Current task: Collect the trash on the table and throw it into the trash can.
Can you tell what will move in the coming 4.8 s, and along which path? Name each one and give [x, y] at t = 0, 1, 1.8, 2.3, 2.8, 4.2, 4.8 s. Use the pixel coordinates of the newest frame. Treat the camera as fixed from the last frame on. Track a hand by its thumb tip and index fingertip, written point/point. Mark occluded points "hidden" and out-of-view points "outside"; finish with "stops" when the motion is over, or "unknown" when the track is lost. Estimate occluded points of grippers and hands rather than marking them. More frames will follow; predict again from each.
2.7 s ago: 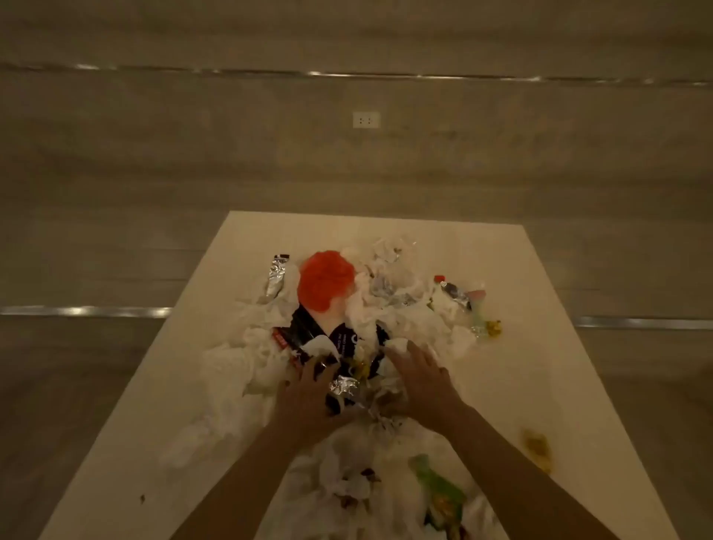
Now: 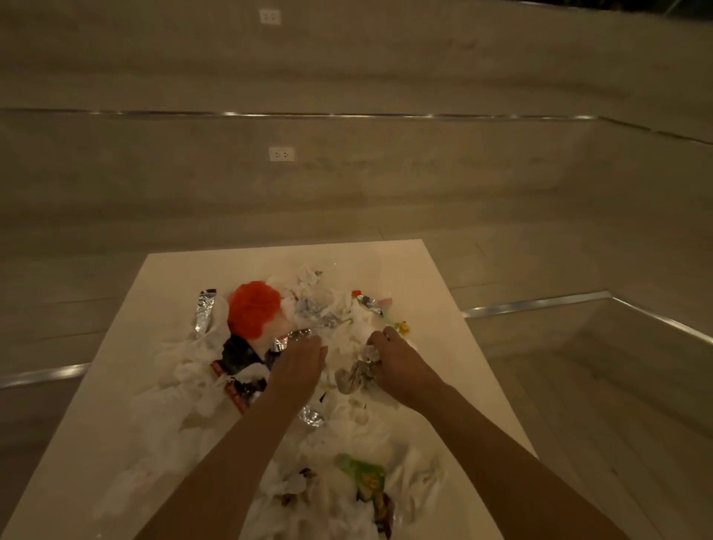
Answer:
wad of crumpled brownish tissues: [354, 375] [483, 374] [489, 370] [542, 425] [493, 463] hidden hidden
left hand: [323, 341]/[316, 347] [452, 352]/[440, 364] [466, 361]/[459, 374] [526, 423]/[510, 424] [478, 454]/[471, 458] [484, 376]/[461, 384] [377, 416]/[347, 398]
right hand: [373, 359]/[370, 343] [499, 353]/[485, 341] [496, 341]/[482, 341] [542, 413]/[525, 407] [487, 462]/[477, 460] [495, 385]/[469, 367] [428, 441]/[393, 400]

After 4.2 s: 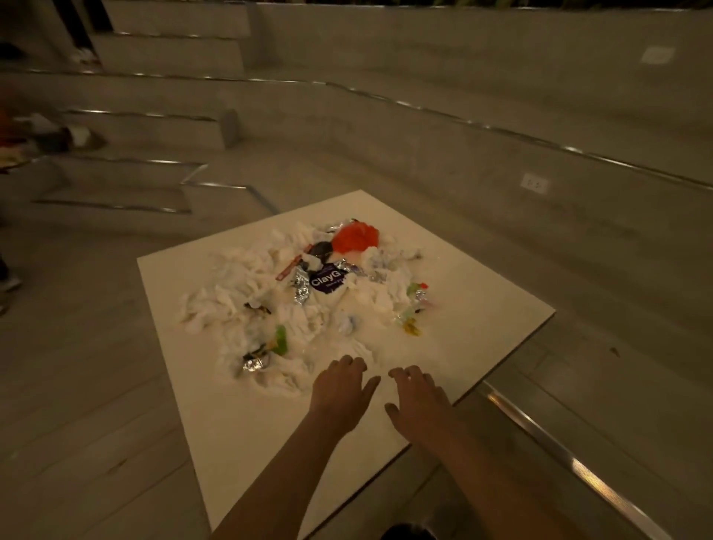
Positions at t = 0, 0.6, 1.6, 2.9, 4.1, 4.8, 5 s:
white tissues with clear plastic: [377, 295] [377, 295] [377, 295] [353, 269] [342, 238] [357, 286] [381, 328]
left hand: [379, 374]/[365, 366] [321, 337]/[319, 308] [337, 279]/[323, 277] [316, 265]/[299, 253] [326, 237]/[323, 232] [348, 289]/[347, 283] [373, 316]/[371, 311]
right hand: [385, 399]/[388, 369] [319, 379]/[338, 342] [365, 281]/[389, 266] [361, 257]/[365, 239] [359, 238]/[363, 231] [386, 303]/[391, 292] [413, 336]/[418, 325]

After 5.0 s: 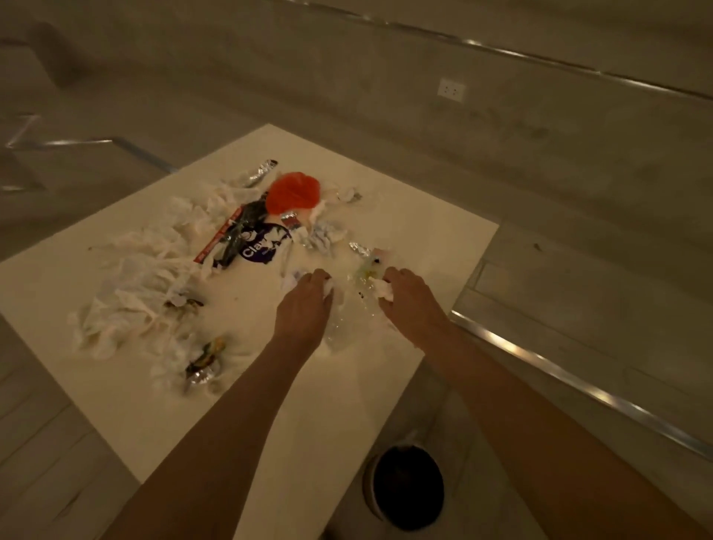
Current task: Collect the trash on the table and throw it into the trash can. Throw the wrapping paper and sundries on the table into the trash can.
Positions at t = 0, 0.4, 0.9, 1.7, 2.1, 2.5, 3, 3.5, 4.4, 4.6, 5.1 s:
white tissues with clear plastic: [354, 306] [497, 447] [483, 530] [432, 491] [434, 519] stops
crumpled silver and dark wrapper: [363, 253] [363, 253] [363, 253] [363, 253] [363, 253] [363, 253] [363, 253] [363, 253] [347, 256] [337, 258] [338, 221]
left hand: [333, 285]/[328, 279] [431, 385]/[422, 369] [438, 462]/[432, 448] [407, 466]/[399, 456] [388, 478]/[383, 466] [420, 468]/[417, 453] [427, 386]/[419, 365] [366, 341]/[353, 314] [292, 251]/[283, 254] [307, 263]/[291, 266] [287, 225]/[280, 237]
right hand: [381, 295]/[383, 281] [465, 393]/[465, 383] [456, 462]/[457, 452] [422, 456]/[423, 452] [399, 485]/[408, 460] [435, 467]/[431, 444] [469, 383]/[456, 362] [419, 316]/[401, 291] [363, 271]/[364, 275] [354, 254]/[344, 254] [290, 184]/[275, 167]

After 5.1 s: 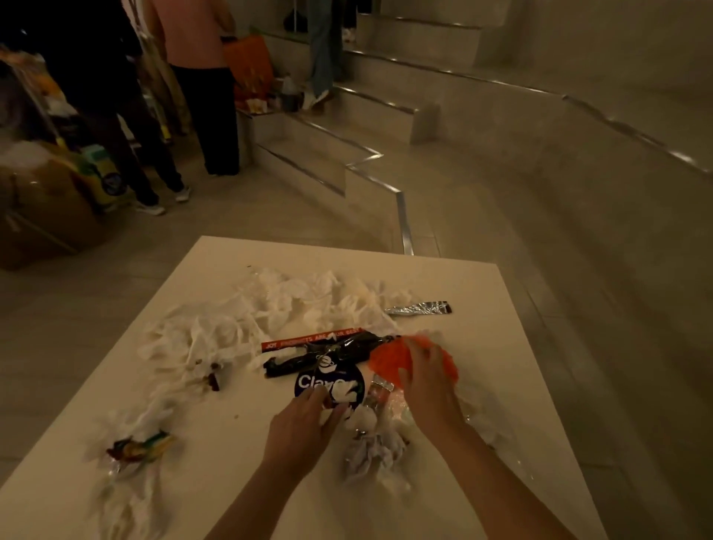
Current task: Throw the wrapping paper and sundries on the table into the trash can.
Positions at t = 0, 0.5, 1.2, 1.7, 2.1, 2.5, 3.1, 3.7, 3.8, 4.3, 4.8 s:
red wrapping paper: [410, 362] [405, 376] [428, 362] [415, 360] [405, 353] [412, 346] [389, 355] outside outside outside outside
black and red shears package: [323, 350] [323, 350] [323, 350] [336, 349] [334, 349] [332, 340] [313, 339] outside outside outside outside
crumpled bluish-white paper: [374, 451] [372, 437] [372, 403] [327, 351] [326, 348] [326, 341] [300, 349] outside outside outside outside
crumpled silver and dark wrapper: [426, 456] [479, 416] stops
left hand: [346, 403]/[331, 405] [384, 442]/[360, 414] [379, 396]/[383, 379] [340, 352]/[319, 334] [341, 353]/[320, 331] [337, 346]/[316, 326] [314, 352]/[286, 329] outside outside outside outside
right hand: [402, 362]/[406, 330] [399, 381]/[404, 364] [422, 368]/[422, 354] [399, 354]/[415, 366] [402, 343]/[408, 328] [409, 339]/[413, 347] [382, 348]/[387, 365] outside outside outside outside

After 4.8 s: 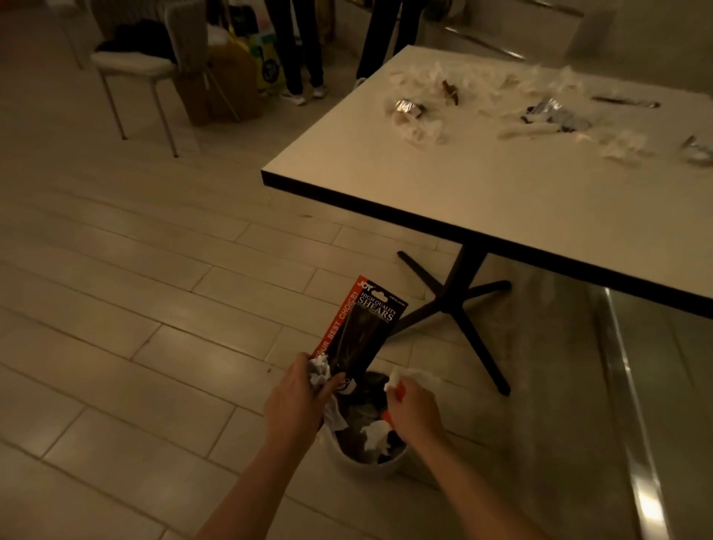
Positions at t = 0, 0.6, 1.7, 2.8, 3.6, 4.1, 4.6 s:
red wrapping paper: [398, 395] [371, 428] hidden hidden hidden hidden hidden
black and red shears package: [354, 337] [366, 356] [370, 416] hidden hidden hidden hidden
crumpled bluish-white paper: [320, 371] [346, 382] hidden hidden hidden hidden hidden
green and silver snack wrapper: [409, 108] [409, 108] [409, 108] [409, 108] [426, 122] [476, 76] [551, 79]
left hand: [342, 374]/[318, 368] [363, 380]/[348, 376] [352, 386]/[338, 371] [438, 87]/[421, 74] [446, 123]/[425, 122] [486, 77]/[485, 66] [563, 80]/[544, 93]
right hand: [389, 384]/[386, 396] [383, 397]/[377, 398] [390, 399]/[388, 395] [507, 111]/[505, 111] [507, 120]/[515, 110] [568, 100]/[549, 99] [620, 132]/[620, 128]

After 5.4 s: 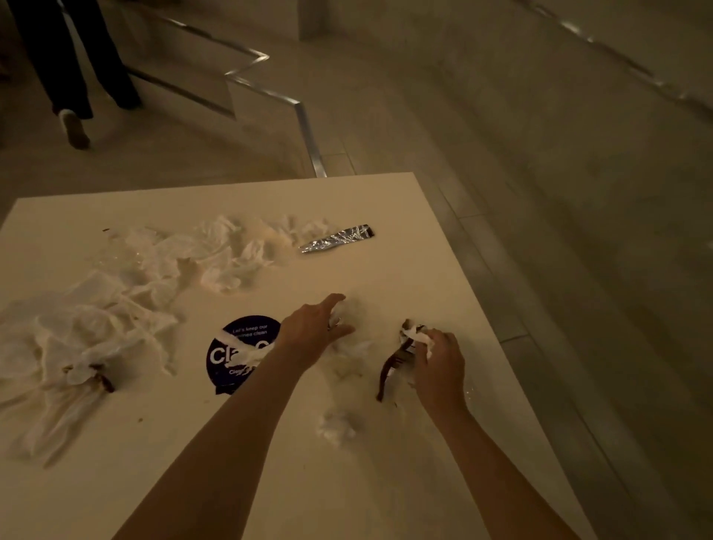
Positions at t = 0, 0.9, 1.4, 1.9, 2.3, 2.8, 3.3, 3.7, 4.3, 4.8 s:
crumpled silver and dark wrapper: [405, 347] [360, 341] [334, 500] outside outside outside hidden hidden hidden hidden
crumpled white tissue: [351, 351] [327, 367] outside outside outside outside outside outside stops
left hand: [354, 323]/[342, 297] [304, 327]/[287, 343] [258, 484]/[237, 494] outside outside outside outside outside outside outside
right hand: [423, 342]/[422, 334] [372, 347]/[368, 335] [354, 519]/[352, 488] outside outside outside outside outside outside outside

